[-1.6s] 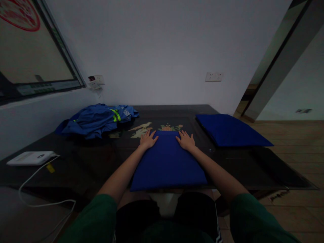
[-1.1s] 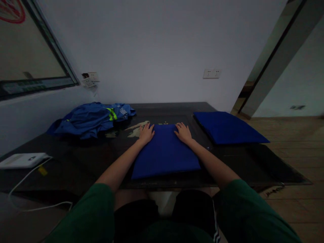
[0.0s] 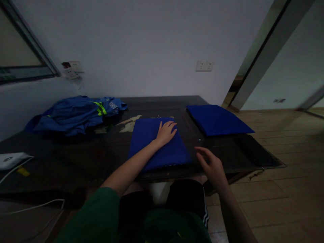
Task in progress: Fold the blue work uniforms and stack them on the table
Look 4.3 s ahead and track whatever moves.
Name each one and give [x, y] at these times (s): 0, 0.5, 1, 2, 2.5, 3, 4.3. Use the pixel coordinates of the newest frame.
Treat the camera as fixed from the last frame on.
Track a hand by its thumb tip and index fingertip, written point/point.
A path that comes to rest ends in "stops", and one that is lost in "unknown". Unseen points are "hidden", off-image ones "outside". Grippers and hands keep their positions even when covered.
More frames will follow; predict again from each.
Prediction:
left hand: [176, 130]/[176, 125] [159, 156]/[161, 146] [150, 155]/[153, 146] [133, 126]/[135, 125] [139, 120]/[138, 121] unknown
right hand: [195, 154]/[192, 148] [161, 158]/[164, 145] [163, 159]/[167, 145] [176, 126]/[175, 123] [172, 119]/[172, 117] [173, 118]/[173, 114] [183, 137]/[182, 131]

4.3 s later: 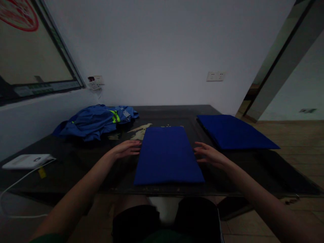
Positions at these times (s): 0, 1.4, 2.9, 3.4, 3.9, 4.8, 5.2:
folded dark blue uniform: [167, 150] [237, 116] [230, 129] stops
light blue short-sleeved work shirt with reflective stripes: [94, 122] [94, 122] [94, 122] [101, 123] [125, 130] [164, 169] [168, 170]
left hand: [140, 144]/[141, 143] [215, 105]/[209, 96] [95, 129]/[84, 120] [97, 116]/[98, 116] [127, 98]/[133, 99] [150, 131]/[154, 127] [176, 140]/[181, 137]
right hand: [196, 150]/[194, 143] [250, 113]/[248, 111] unknown

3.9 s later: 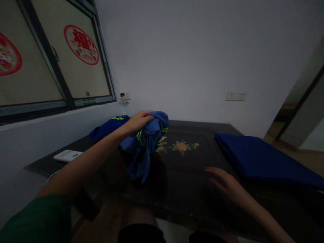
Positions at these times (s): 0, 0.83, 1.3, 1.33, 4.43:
light blue short-sleeved work shirt with reflective stripes: [146, 140] [177, 186] [181, 188] [182, 188] [183, 197]
left hand: [153, 115]/[157, 116] [166, 145]/[170, 141] [191, 157]/[197, 155] [192, 159]/[198, 157] [170, 138]/[171, 138]
right hand: [211, 178]/[204, 171] [230, 177]/[227, 171] outside/[188, 233] outside/[188, 233] [227, 155]/[227, 154]

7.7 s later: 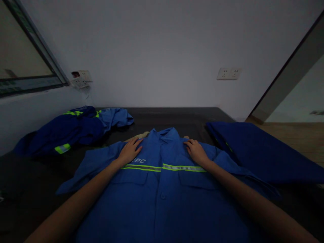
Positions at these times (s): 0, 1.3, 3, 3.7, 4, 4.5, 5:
left hand: [141, 147]/[143, 140] [145, 134]/[146, 135] [150, 143]/[149, 133] [155, 136]/[156, 130] [152, 133]/[152, 132] stops
right hand: [188, 147]/[184, 143] [177, 134]/[178, 134] unknown

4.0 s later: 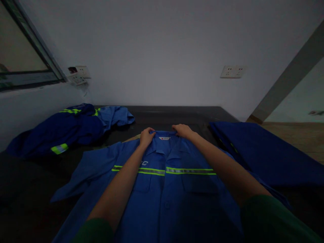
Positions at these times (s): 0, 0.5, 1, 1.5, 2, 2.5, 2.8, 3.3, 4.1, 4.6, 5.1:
left hand: [155, 132]/[155, 131] [154, 131]/[154, 129] [153, 132]/[154, 129] [162, 139]/[166, 137] [154, 160]/[161, 161] [162, 163]/[166, 161] [167, 156]/[169, 153] [171, 163]/[175, 153] [152, 136]/[152, 130] [147, 135]/[149, 132] [134, 141]/[131, 142]
right hand: [177, 135]/[174, 131] [177, 133]/[180, 134] [179, 131]/[179, 132] [185, 141]/[176, 142] [182, 141]/[178, 141] [170, 165]/[165, 155] [181, 143]/[176, 139] [178, 141]/[175, 134] [178, 140]/[176, 134] [151, 131]/[152, 128] [154, 132]/[153, 130]

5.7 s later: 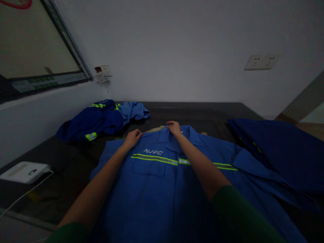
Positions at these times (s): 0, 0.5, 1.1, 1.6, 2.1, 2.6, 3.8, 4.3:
light blue short-sleeved work shirt with reflective stripes: [178, 188] [181, 179] [181, 179] [181, 179] [180, 181] [181, 189] [179, 183] [180, 186]
left hand: [142, 134]/[142, 135] [163, 134]/[163, 127] [170, 132]/[170, 126] [159, 133]/[162, 128] [116, 146]/[112, 144] [108, 141]/[104, 133] outside outside
right hand: [167, 127]/[166, 123] [187, 129]/[186, 123] [190, 135]/[190, 128] [210, 142]/[206, 135] [242, 158]/[238, 152] [281, 149]/[285, 145] outside outside

